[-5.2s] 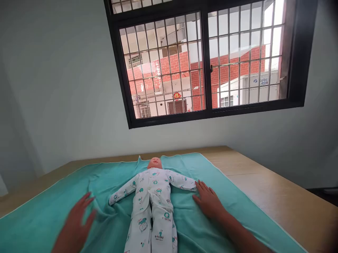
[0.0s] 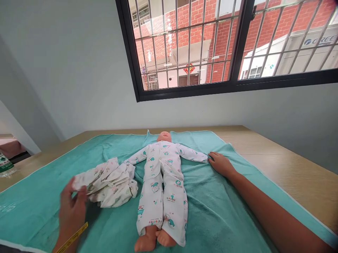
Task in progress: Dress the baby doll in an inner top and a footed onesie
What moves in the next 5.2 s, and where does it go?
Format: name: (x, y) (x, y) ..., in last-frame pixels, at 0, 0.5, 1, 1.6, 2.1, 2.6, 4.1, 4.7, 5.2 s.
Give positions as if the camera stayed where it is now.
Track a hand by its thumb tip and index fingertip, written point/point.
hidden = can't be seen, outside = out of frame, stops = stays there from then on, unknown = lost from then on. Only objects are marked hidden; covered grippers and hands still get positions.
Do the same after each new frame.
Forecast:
bundle of cream baby clothes: hidden (116, 166) (257, 198) (217, 171) stops
right hand: (209, 158)/(207, 157) (210, 159)/(207, 156) (249, 146)/(244, 144) (244, 144)/(241, 142) (166, 140)/(169, 145) (162, 144)/(165, 147) (161, 149)/(165, 153) (165, 148)/(167, 152) (168, 155)/(174, 158)

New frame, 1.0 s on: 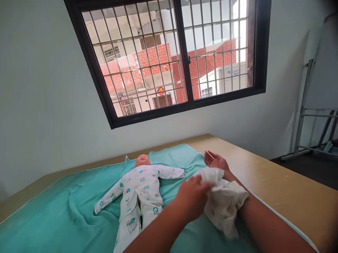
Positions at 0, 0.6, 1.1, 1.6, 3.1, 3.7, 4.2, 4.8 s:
white baby top with teal print: (141, 179) (141, 179) (141, 181) (139, 180) (134, 182) (136, 183) (137, 182) (135, 178)
bundle of cream baby clothes: (222, 199) (185, 185) stops
left hand: (208, 199)/(216, 188) (132, 179)/(137, 173) (139, 168)/(143, 168) (137, 169)/(140, 163) (135, 173)/(137, 180) (136, 177)/(139, 181) (131, 189)/(133, 186) (135, 186)/(134, 188)
right hand: (211, 153)/(208, 152) (206, 152)/(205, 150) (142, 164)/(146, 169) (139, 169)/(142, 172) (136, 176)/(142, 179) (141, 174)/(144, 177) (144, 180)/(150, 182) (138, 183)/(141, 186)

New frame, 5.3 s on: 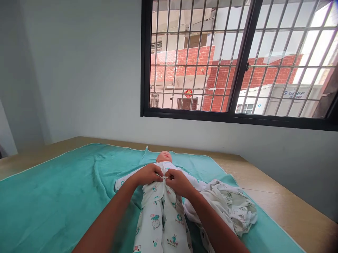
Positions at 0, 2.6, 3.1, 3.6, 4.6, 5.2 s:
baby doll: (164, 177) (165, 180) (163, 175) (162, 176) (145, 174) (158, 180)
white baby top with teal print: (164, 176) (144, 189) (184, 184) (181, 184) (175, 184) (179, 185)
left hand: (163, 180)/(163, 182) (129, 168)/(130, 165) (119, 166)/(120, 164) (184, 179)/(182, 179) (160, 165)/(161, 163) (166, 171)/(165, 169)
right hand: (169, 180)/(170, 181) (154, 167)/(153, 162) (204, 183)/(204, 185) unknown

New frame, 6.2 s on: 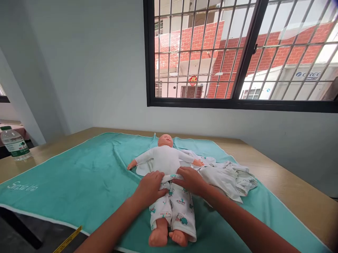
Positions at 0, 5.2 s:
right hand: (173, 180)/(179, 179) (171, 213)/(165, 212)

